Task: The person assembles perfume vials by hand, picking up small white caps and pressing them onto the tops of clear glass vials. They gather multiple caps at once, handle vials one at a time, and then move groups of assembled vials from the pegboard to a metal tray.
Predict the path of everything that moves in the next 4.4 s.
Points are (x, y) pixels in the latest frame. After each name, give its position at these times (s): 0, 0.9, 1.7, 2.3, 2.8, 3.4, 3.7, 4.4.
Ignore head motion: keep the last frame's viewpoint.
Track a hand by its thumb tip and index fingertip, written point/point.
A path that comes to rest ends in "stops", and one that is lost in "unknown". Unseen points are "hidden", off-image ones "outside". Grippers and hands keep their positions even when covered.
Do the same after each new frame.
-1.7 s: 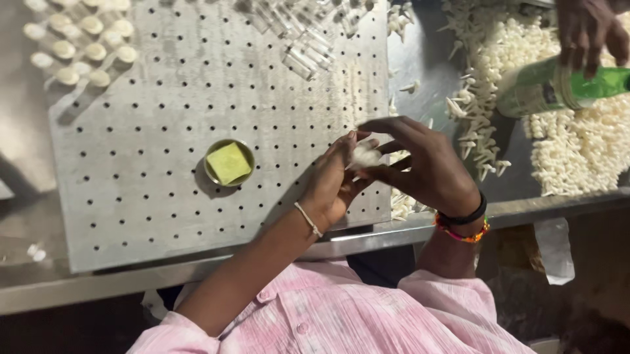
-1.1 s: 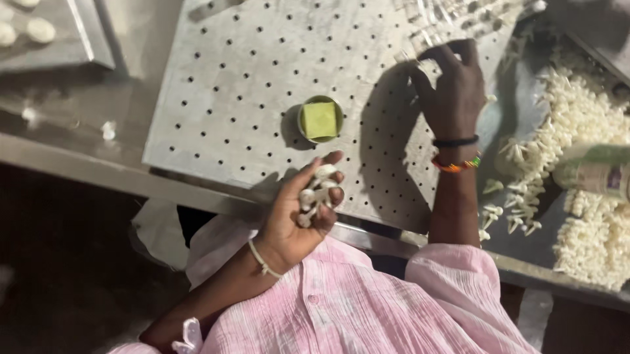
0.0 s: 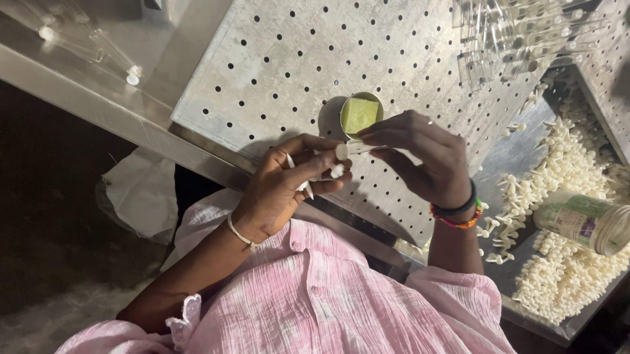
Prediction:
handful of white caps: (317, 177) (292, 162) (296, 156) (290, 160) (298, 161) (322, 154) (308, 148) (300, 139)
clear glass vial: hidden hidden (368, 118) (358, 139) outside hidden hidden hidden
clear glass vial: hidden hidden hidden hidden hidden hidden (426, 92) (398, 122)
left hand: (324, 157)/(334, 146) (291, 140)/(306, 132) (323, 144)/(331, 134) (332, 149)/(336, 141) (298, 134)/(315, 130) (325, 133)/(346, 138) (312, 123)/(328, 119) (326, 143)/(332, 110)
right hand: (369, 152)/(373, 141) outside (370, 130)/(370, 110) (359, 143)/(359, 129) outside outside (424, 95)/(437, 76) (394, 129)/(401, 112)

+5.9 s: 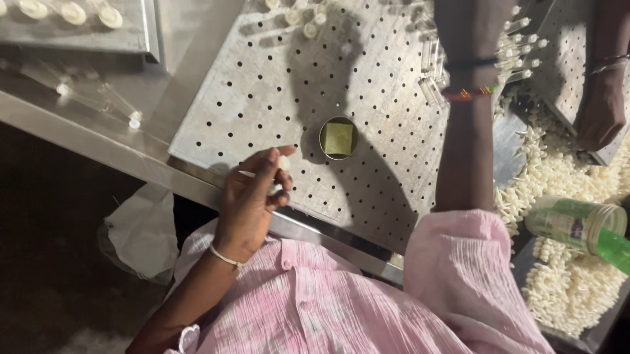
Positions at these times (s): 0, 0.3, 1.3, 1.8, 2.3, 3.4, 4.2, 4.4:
handful of white caps: (278, 175) (273, 163) (276, 176) (271, 150) (293, 159) (299, 186) (286, 166) (295, 177)
left hand: (273, 153)/(293, 153) (277, 153)/(288, 138) (301, 166)/(306, 160) (276, 151)/(291, 146) (285, 154)/(296, 153) (299, 165)/(308, 157) (295, 164)/(301, 140) (294, 170)/(302, 156)

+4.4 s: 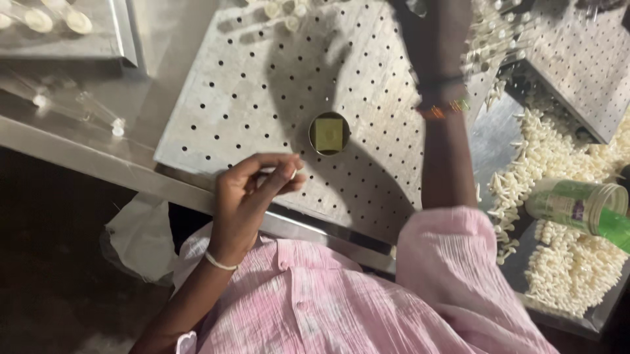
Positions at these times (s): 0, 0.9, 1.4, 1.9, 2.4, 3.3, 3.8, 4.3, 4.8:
handful of white caps: (287, 173) (302, 153) (301, 148) (268, 149) (287, 140) (307, 152) hidden hidden hidden
clear glass vial: hidden (342, 139) (324, 142) hidden hidden hidden hidden hidden hidden
clear glass vial: hidden hidden hidden hidden (391, 77) (321, 148) (358, 9) hidden hidden
left hand: (286, 166)/(295, 152) (287, 158)/(297, 147) (298, 160)/(302, 138) (277, 157)/(262, 126) (291, 150)/(282, 123) (296, 157)/(303, 153) (296, 163)/(300, 156) (292, 196)/(293, 189) (399, 200)/(400, 195)
right hand: (395, 2)/outside (340, 146)/(340, 131) (338, 137)/(333, 123) (334, 3)/outside (388, 78)/(396, 54) (330, 148)/(331, 137) (352, 7)/outside (516, 137)/(535, 146) (493, 173)/(492, 173)

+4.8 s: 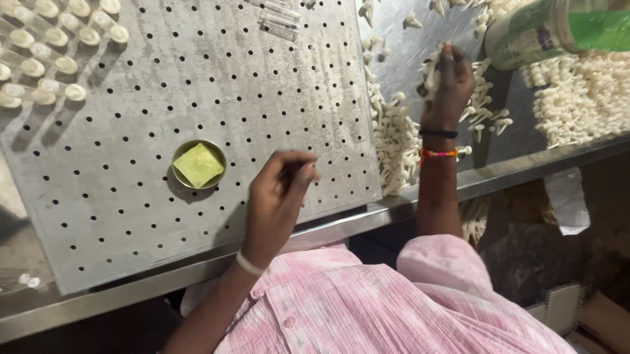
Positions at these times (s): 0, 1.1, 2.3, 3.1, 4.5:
handful of white caps: (433, 77) (278, 210) (189, 235) stops
left hand: (312, 170)/(316, 161) (262, 183)/(282, 170) (205, 218)/(205, 204) (167, 223)/(180, 215) (207, 221)/(204, 205)
right hand: (434, 50)/(437, 48) (299, 22)/(299, 5) (227, 185)/(216, 183) unknown

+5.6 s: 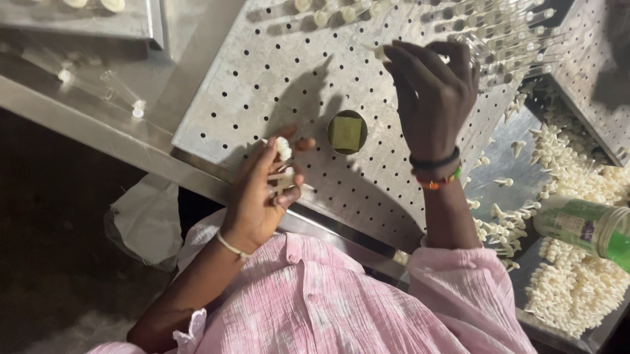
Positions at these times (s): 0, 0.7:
left hand: (277, 144)/(295, 132) (298, 152)/(313, 138)
right hand: (386, 68)/(384, 57) (441, 31)/(448, 19)

